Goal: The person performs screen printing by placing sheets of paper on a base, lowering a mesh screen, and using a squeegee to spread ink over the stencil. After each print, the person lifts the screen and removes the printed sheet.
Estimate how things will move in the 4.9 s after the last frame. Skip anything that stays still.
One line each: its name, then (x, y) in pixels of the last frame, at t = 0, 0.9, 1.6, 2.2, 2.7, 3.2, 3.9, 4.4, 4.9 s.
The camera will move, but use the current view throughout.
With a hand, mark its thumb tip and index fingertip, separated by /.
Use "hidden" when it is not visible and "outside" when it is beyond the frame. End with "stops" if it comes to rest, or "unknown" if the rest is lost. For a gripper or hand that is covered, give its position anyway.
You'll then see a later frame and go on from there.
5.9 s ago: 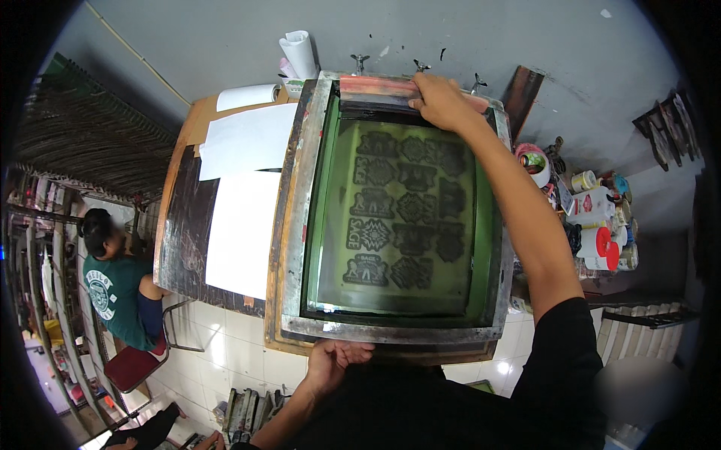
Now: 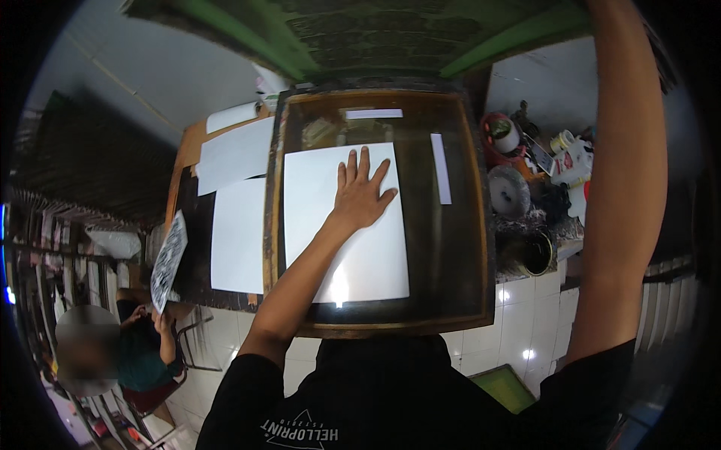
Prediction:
wooden-handled squeegee: hidden hidden (381, 88) (379, 110) (389, 284) (386, 269) (383, 209) (378, 107) (375, 89)
white paper sheet: (345, 223) (385, 194) hidden hidden hidden hidden hidden hidden hidden
left hand: (393, 191)/(383, 160) (430, 129)/(405, 97) (353, 321)/(369, 333) (354, 320)/(366, 333) (356, 313)/(368, 324) (347, 312)/(362, 311) (348, 321)/(372, 319) (350, 331)/(354, 343) (347, 329)/(367, 331)

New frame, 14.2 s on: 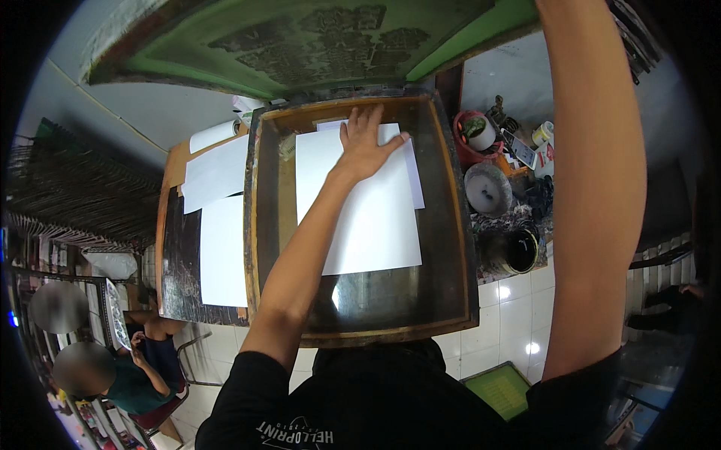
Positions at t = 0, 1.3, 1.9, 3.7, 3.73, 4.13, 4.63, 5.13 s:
wooden-handled squeegee: hidden (358, 104) (367, 276) (369, 272) (370, 270) (363, 206) (357, 116) (354, 94)
metal-framed green mesh screen: (315, 43) (350, 196) (354, 204) (354, 204) (354, 204) (350, 202) (348, 192) (348, 191)
left hand: (408, 138)/(381, 107) (337, 327)/(348, 337) (337, 315)/(349, 327) (309, 327)/(332, 314) (309, 328)/(332, 314) (308, 337)/(332, 321) (309, 346)/(326, 332) (311, 342)/(324, 330)
right hand: outside (363, 110)/(359, 94) (379, 283)/(372, 268) (378, 278)/(371, 265) (378, 274)/(371, 264) (372, 212)/(364, 197) (363, 130)/(357, 109) (354, 100)/(356, 87)

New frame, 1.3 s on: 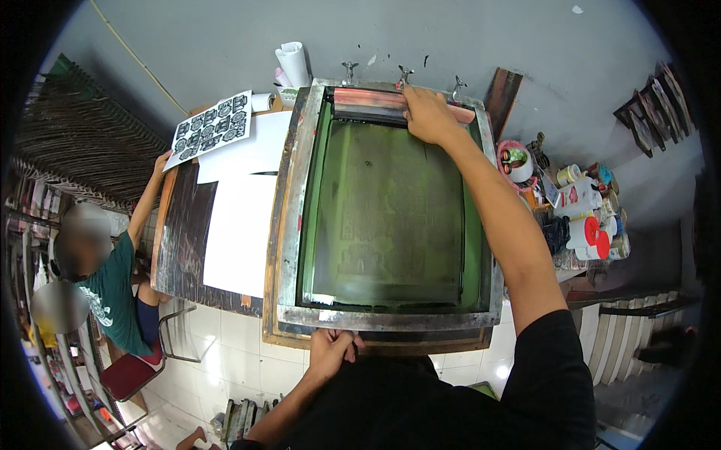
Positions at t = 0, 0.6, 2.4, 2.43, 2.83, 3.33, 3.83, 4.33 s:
wooden-handled squeegee: (403, 107) (396, 290) (396, 285) (397, 283) (399, 216) (402, 120) (401, 96) (421, 136)
metal-framed green mesh screen: (393, 206) (397, 216) (397, 216) (397, 216) (393, 213) (392, 201) (394, 201) (403, 233)
left hand: (350, 334)/(360, 344) (353, 323)/(362, 335) (323, 333)/(347, 320) (323, 334)/(347, 320) (322, 343)/(344, 327) (320, 351)/(337, 337) (323, 348)/(337, 336) (300, 335)/(328, 323)
right hand: (407, 115)/(406, 97) (406, 298)/(404, 282) (403, 291)/(401, 278) (404, 288)/(401, 277) (405, 223)/(403, 208) (404, 135)/(404, 113) (399, 102)/(404, 89) (481, 164)/(499, 138)

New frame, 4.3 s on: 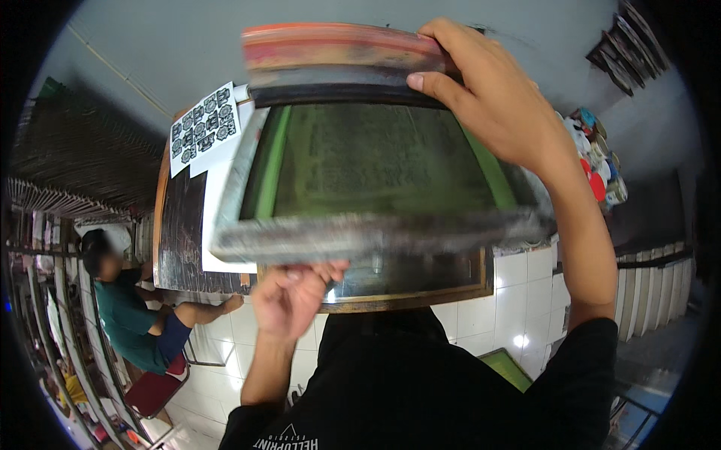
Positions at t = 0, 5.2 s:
white paper sheet: (214, 214) (346, 145)
left hand: (286, 276)/(312, 260) (378, 114)/(367, 96)

